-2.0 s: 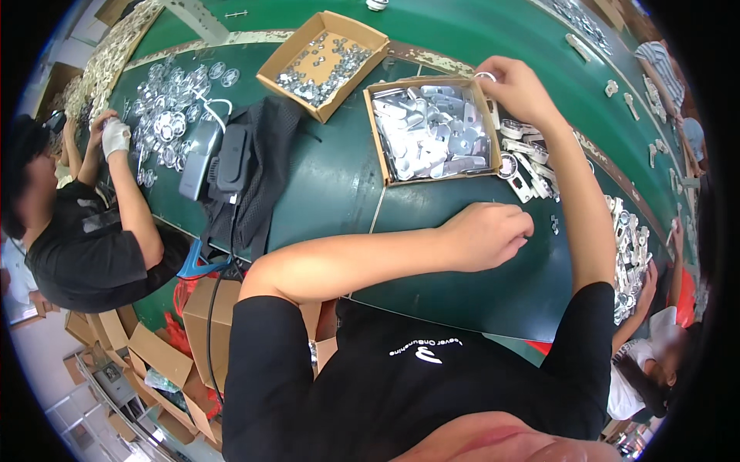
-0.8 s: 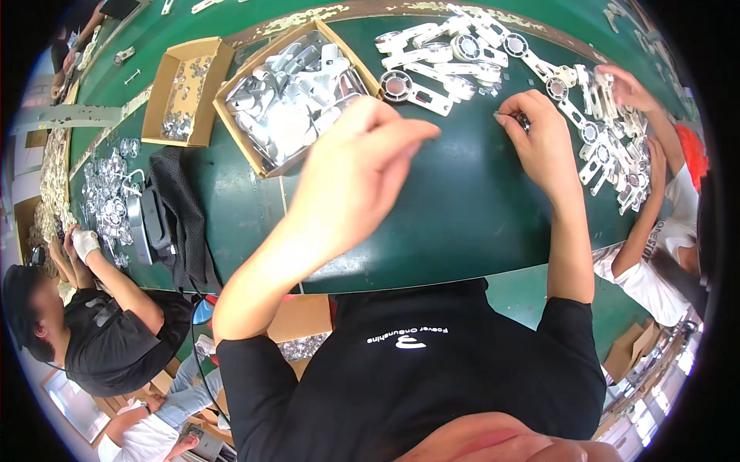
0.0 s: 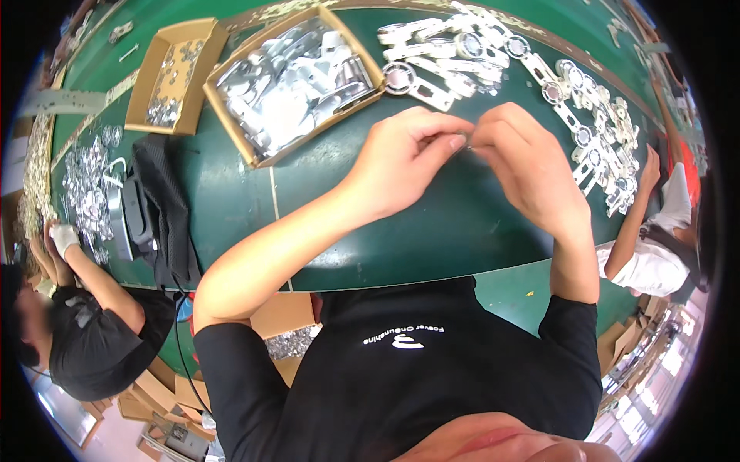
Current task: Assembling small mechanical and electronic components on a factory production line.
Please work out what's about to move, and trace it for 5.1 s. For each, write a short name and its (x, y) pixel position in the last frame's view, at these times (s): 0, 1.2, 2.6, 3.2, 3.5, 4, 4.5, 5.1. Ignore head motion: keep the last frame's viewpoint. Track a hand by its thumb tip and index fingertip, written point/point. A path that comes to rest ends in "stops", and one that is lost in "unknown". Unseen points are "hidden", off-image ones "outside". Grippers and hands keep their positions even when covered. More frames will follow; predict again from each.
white plastic arm with round head: hidden (520, 140) (468, 112) (453, 107) (461, 105) (492, 94) (481, 125) (455, 115)
flat silver metal plate: (466, 139) (449, 147) (445, 125) (446, 119) (447, 116) (447, 111) (453, 127) hidden
left hand: (456, 141)/(465, 130) (446, 154)/(445, 145) (439, 111)/(458, 106) (437, 112)/(463, 115) (438, 113)/(461, 112) (448, 123)/(457, 117) (447, 137)/(462, 131) (441, 116)/(465, 122)
right hand: (487, 152)/(487, 144) (517, 140)/(509, 111) (468, 108)/(460, 64) (459, 89)/(444, 62) (470, 83)/(455, 63) (511, 70)/(493, 47) (493, 111)/(475, 70) (463, 94)/(450, 72)

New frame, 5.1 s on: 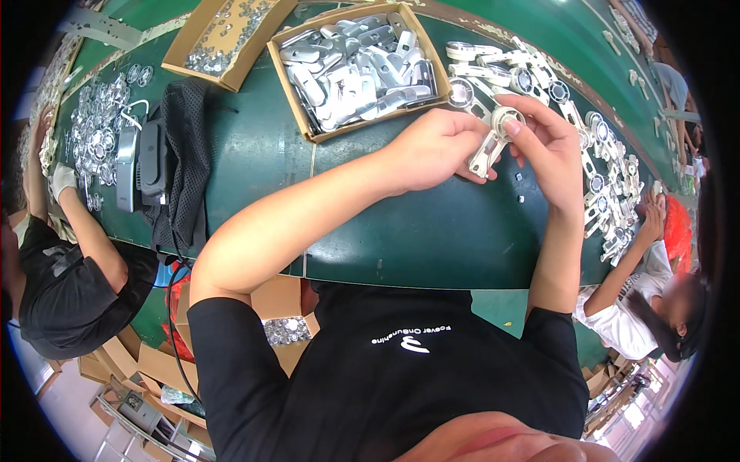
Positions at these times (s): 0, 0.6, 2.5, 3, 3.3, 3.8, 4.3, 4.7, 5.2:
white plastic arm with round head: (495, 139) (492, 132) (524, 18) hidden hidden hidden hidden hidden hidden
white plastic arm with round head: hidden hidden hidden (555, 156) (537, 150) (527, 166) (526, 171) (525, 175) (525, 160)
flat silver metal plate: hidden hidden hidden (393, 0) (501, 118) (487, 150) (478, 148) (483, 149) (487, 133)
left hand: (482, 136)/(500, 147) (493, 157)/(486, 151) (385, 29)/(371, 13) (403, 15)/(388, 8) (489, 116)/(490, 104) (480, 143)/(481, 151) (479, 132)/(482, 148) (480, 134)/(480, 150) (499, 147)/(493, 146)
right hand: (507, 121)/(498, 99) (493, 132)/(492, 101) (512, 25)/(511, 17) (533, 142)/(535, 134) (518, 140)/(520, 135) (509, 150)/(515, 145) (492, 159)/(494, 152) (500, 158)/(505, 147) (497, 141)/(495, 134)

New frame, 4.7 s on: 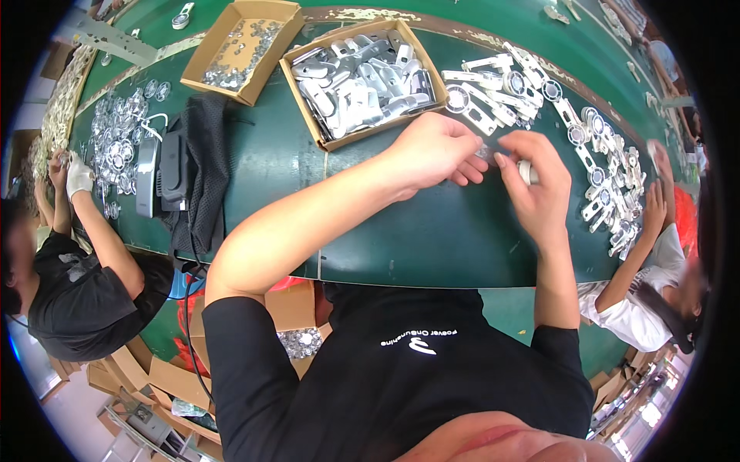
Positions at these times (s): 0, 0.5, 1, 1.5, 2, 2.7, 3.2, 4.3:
white plastic arm with round head: (526, 172) (525, 158) (530, 162) (535, 151) (515, 145) (495, 152) (493, 148) (457, 145)
flat silver metal plate: (484, 151) (487, 136) (493, 127) (488, 140) (490, 152) hidden hidden hidden
left hand: (481, 137)/(482, 153) (498, 147)/(494, 147) (490, 123)/(495, 116) (492, 149)/(509, 134) (492, 156)/(495, 151) (484, 154)/(498, 164) (487, 163)/(495, 165) (445, 162)/(458, 146)
right hand: (501, 158)/(505, 147) (497, 143)/(495, 137) (559, 135)/(532, 116) (541, 147)/(542, 111) (527, 129)/(516, 105) (505, 134)/(492, 112) (500, 134)/(488, 114) (463, 172)/(477, 139)

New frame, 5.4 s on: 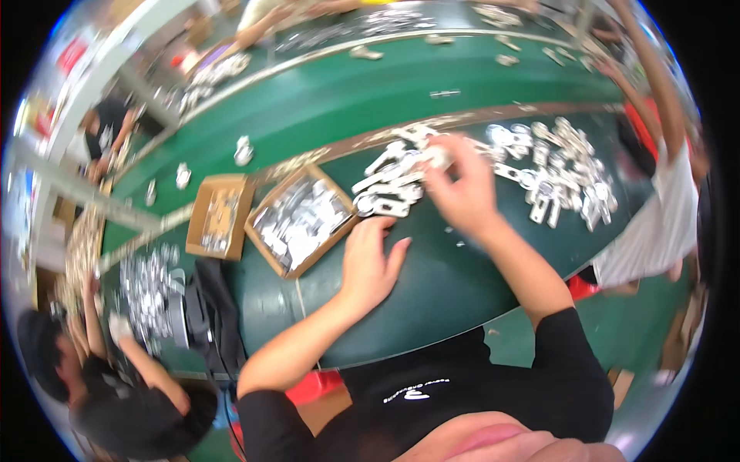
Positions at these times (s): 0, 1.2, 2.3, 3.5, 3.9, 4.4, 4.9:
white plastic arm with round head: (432, 159) hidden hidden hidden (471, 94) stops
flat silver metal plate: hidden hidden hidden (419, 252) (419, 238) (424, 242) (445, 227)
left hand: (406, 243)/(393, 223) (407, 252)/(405, 233) (324, 188)/(312, 186) (406, 260)/(407, 245) (408, 240)/(416, 229) (417, 237)/(418, 229) (447, 241)/(442, 228)
right hand: (425, 166)/(428, 142) (462, 186)/(462, 181) (448, 187)/(449, 182) (455, 192)/(457, 189) (450, 211)/(446, 207) (437, 241)/(430, 234) (454, 228)/(454, 218)

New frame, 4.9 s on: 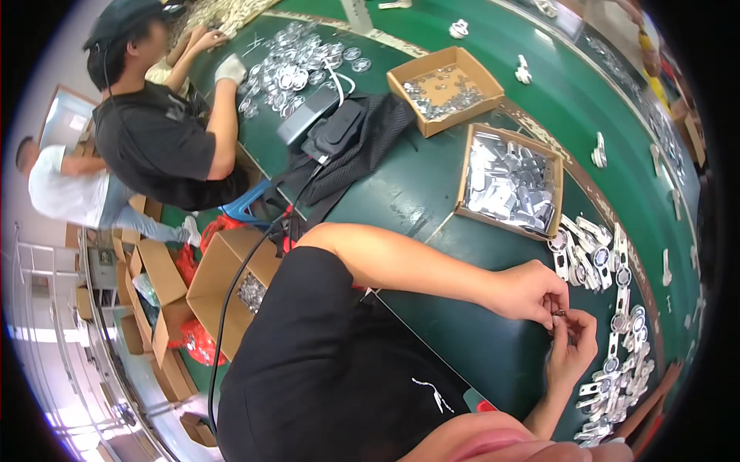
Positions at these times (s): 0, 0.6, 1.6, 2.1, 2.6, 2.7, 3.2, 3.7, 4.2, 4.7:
white plastic arm with round head: (599, 150) (599, 150) (629, 167) (616, 311) (572, 286) (571, 284) (570, 280) (577, 284) (583, 288) (561, 273)
flat silver metal plate: (558, 312) (544, 339) (561, 299) (558, 302) hidden hidden hidden hidden hidden hidden
left hand: (551, 324)/(559, 311) (538, 337)/(547, 340) (557, 307)/(567, 303) (560, 299)/(565, 304) (557, 293)/(564, 306) (557, 294)/(564, 307) (554, 319)/(553, 314) (549, 310)/(553, 303) (544, 303)/(552, 291) (533, 273)/(533, 270)
right hand: (559, 319)/(567, 314) (612, 299)/(610, 297) (632, 189)/(633, 177) (638, 335)/(629, 309) (592, 282)/(585, 265) (589, 281)/(583, 264) (577, 285)/(579, 264) (571, 294)/(582, 266) (565, 295)/(586, 272) (554, 277)/(576, 263)

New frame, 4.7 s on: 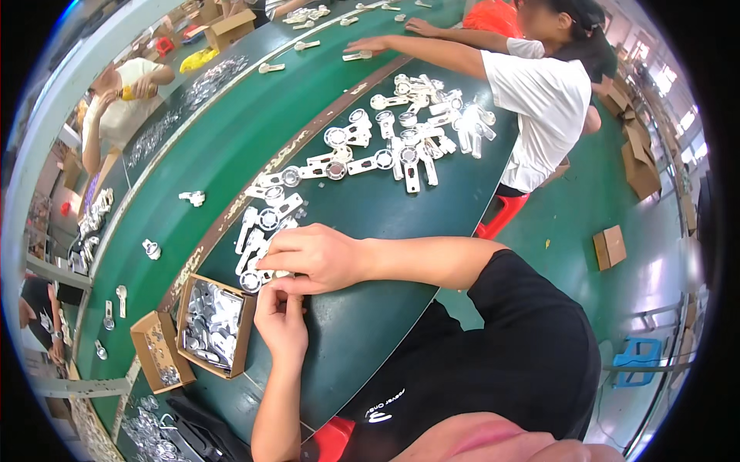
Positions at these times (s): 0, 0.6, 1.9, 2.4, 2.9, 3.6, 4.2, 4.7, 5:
white plastic arm with round head: (279, 275) (279, 243) hidden hidden hidden hidden hidden hidden hidden
white plastic arm with round head: (192, 198) (192, 198) (248, 119) (359, 222) (351, 234) (345, 239) (354, 225) (355, 227) (352, 233)
flat silver metal plate: hidden hidden hidden hidden hidden hidden (220, 272) (310, 269) (307, 268)
left hand: (295, 286)/(293, 285) (288, 280)/(267, 267) (316, 274)/(310, 275) (321, 278)/(314, 277) (293, 279)/(288, 272) (200, 287)/(191, 287) (230, 281)/(209, 268) (310, 280)/(306, 271) (311, 278)/(309, 268)
right hand: (279, 288)/(263, 268) (259, 226)/(256, 211) (257, 73)/(251, 79) (352, 225)/(356, 222) (346, 234)/(350, 229) (346, 237)/(345, 234) (346, 233)/(348, 228) (346, 239)/(346, 230) (348, 242)/(349, 235)

